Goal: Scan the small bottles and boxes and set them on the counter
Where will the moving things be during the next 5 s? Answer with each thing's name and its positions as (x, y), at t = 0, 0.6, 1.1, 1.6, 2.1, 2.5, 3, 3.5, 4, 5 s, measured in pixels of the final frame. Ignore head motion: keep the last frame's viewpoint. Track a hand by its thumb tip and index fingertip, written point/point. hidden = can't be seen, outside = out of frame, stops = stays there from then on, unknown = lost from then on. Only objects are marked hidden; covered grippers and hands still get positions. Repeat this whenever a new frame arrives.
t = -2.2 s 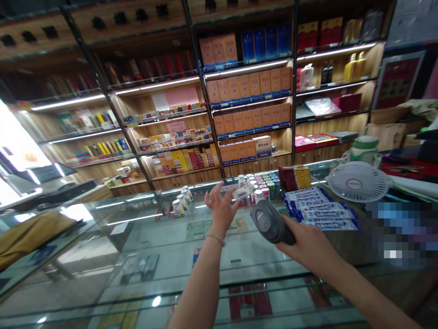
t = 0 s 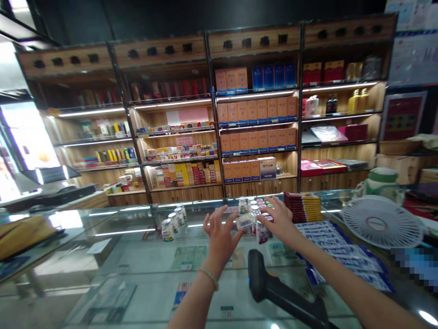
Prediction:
small white gum bottle: (246, 220) (254, 223) (254, 221) (254, 219) (250, 215) (232, 215) (168, 238) (146, 255) (152, 255) (160, 249)
left hand: (242, 228)/(237, 216) (246, 228)/(248, 224) (251, 231)/(248, 225) (256, 232)/(249, 232) (252, 227)/(245, 227) (236, 229)/(228, 228) (174, 251)/(166, 252) (152, 268)/(146, 269) (157, 269)/(152, 270) (156, 258)/(155, 256)
right hand: (258, 216)/(258, 215) (262, 219)/(257, 212) (264, 217)/(257, 206) (259, 219)/(259, 216) (256, 216)/(255, 213) (239, 216)/(238, 213) (177, 237)/(179, 232) (156, 255)/(156, 250) (161, 257)/(160, 253) (169, 260)/(168, 255)

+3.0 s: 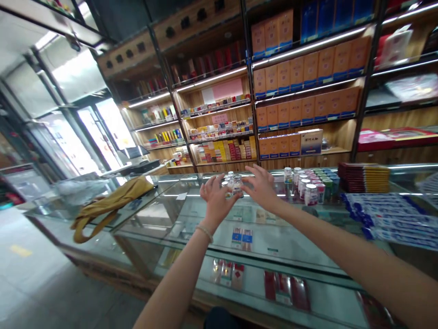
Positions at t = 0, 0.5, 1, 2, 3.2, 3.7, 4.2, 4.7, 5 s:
small white gum bottle: (237, 185) (220, 195) (221, 198) (223, 196) (222, 191) stops
left hand: (239, 194)/(233, 195) (222, 205)/(218, 205) (223, 208)/(220, 208) (220, 202)/(219, 201) (221, 199)/(209, 184) (215, 192)/(209, 182) (224, 179)/(220, 170) (251, 171)/(247, 162) (265, 168)/(261, 158)
right hand: (241, 185)/(241, 183) (225, 197)/(223, 195) (225, 200)/(224, 198) (230, 204)/(228, 201) (227, 199)/(232, 187) (225, 196)/(226, 185) (238, 184)/(236, 170) (277, 172)/(273, 159) (305, 168)/(300, 156)

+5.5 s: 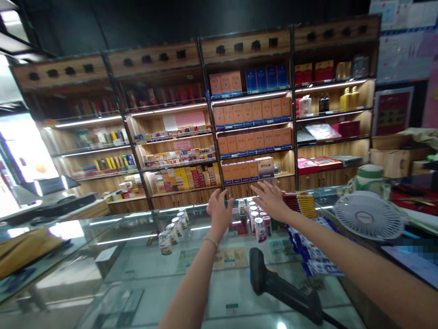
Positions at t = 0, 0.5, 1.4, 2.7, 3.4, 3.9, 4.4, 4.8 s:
small white gum bottle: (242, 207) (242, 207) (242, 206) (241, 227) (244, 224) (249, 224) (253, 223) (254, 221)
left hand: (230, 199)/(226, 191) (235, 197)/(228, 191) (243, 213)/(241, 209) (239, 233)/(238, 230) (241, 228)/(239, 229) (246, 228)/(244, 229) (249, 229)/(249, 227) (255, 234)/(249, 227)
right hand: (256, 198)/(252, 187) (248, 194)/(247, 187) (242, 198)/(243, 200) (239, 221)/(240, 220) (248, 230)/(243, 211) (256, 237)/(251, 210) (258, 236)/(255, 211) (256, 230)/(260, 209)

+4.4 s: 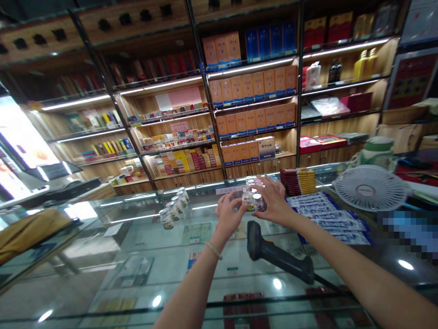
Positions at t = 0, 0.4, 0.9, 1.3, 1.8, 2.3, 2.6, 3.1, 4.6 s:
small white gum bottle: (248, 199) (249, 196) (245, 196) (246, 199) (247, 202) (244, 203) (243, 204) (243, 203) (239, 201)
left hand: (245, 205)/(245, 203) (251, 209)/(245, 203) (244, 204)/(241, 202) (242, 207)/(240, 205) (244, 208)/(238, 196) (242, 210)/(237, 199) (241, 211)/(236, 200) (241, 210)/(237, 199) (236, 208)/(231, 197)
right hand: (254, 211)/(251, 188) (251, 205)/(256, 185) (250, 209)/(255, 185) (256, 202)/(254, 188) (259, 199)/(257, 191) (257, 203)/(256, 194) (257, 204)/(254, 195) (257, 244)/(259, 215) (269, 261)/(267, 245)

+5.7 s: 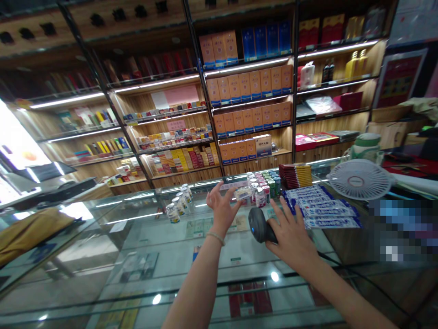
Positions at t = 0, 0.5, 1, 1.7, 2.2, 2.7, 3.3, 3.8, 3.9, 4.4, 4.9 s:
black handheld barcode scanner: (266, 231) (266, 237) (265, 237) (268, 245) stops
small white gum bottle: (243, 193) (243, 193) (243, 193) (242, 191) (242, 189) (241, 193) (232, 189) (186, 213) (176, 217) (155, 231) (164, 232)
left hand: (241, 201)/(236, 190) (240, 201)/(236, 190) (241, 201)/(236, 190) (241, 197)/(235, 187) (245, 198)/(237, 187) (246, 200)/(236, 195) (241, 193)/(227, 193) (199, 216)/(184, 217) (189, 221)/(174, 222) (168, 235)/(153, 238) (174, 237)/(163, 238)
right hand: (266, 237)/(269, 227) (264, 244)/(266, 231) (258, 243)/(261, 221) (254, 186)/(256, 186) (247, 182)/(247, 178) (249, 184)/(241, 178) (238, 180)/(230, 175) (191, 202)/(189, 199) (180, 207)/(178, 204) (156, 225)/(154, 224) (167, 227)/(164, 226)

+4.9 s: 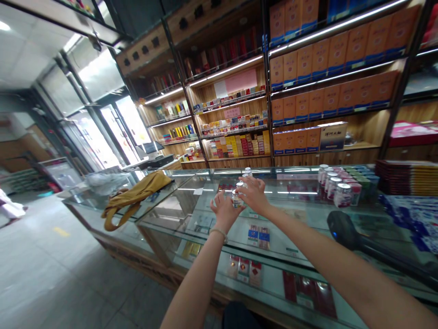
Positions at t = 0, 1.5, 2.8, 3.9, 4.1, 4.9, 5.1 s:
small white gum bottle: (237, 198) (238, 193) (240, 190) stops
left hand: (243, 204)/(234, 203) (235, 198)/(233, 196) (234, 195)/(225, 183) (254, 172)/(247, 160) (268, 171)/(260, 159) (319, 170)/(313, 160) (320, 173)/(315, 164)
right hand: (240, 195)/(236, 193) (243, 198)/(244, 198) (245, 196)/(251, 181) (278, 172)/(277, 155) (306, 167)/(305, 150) (353, 168)/(347, 155) (352, 172)/(345, 160)

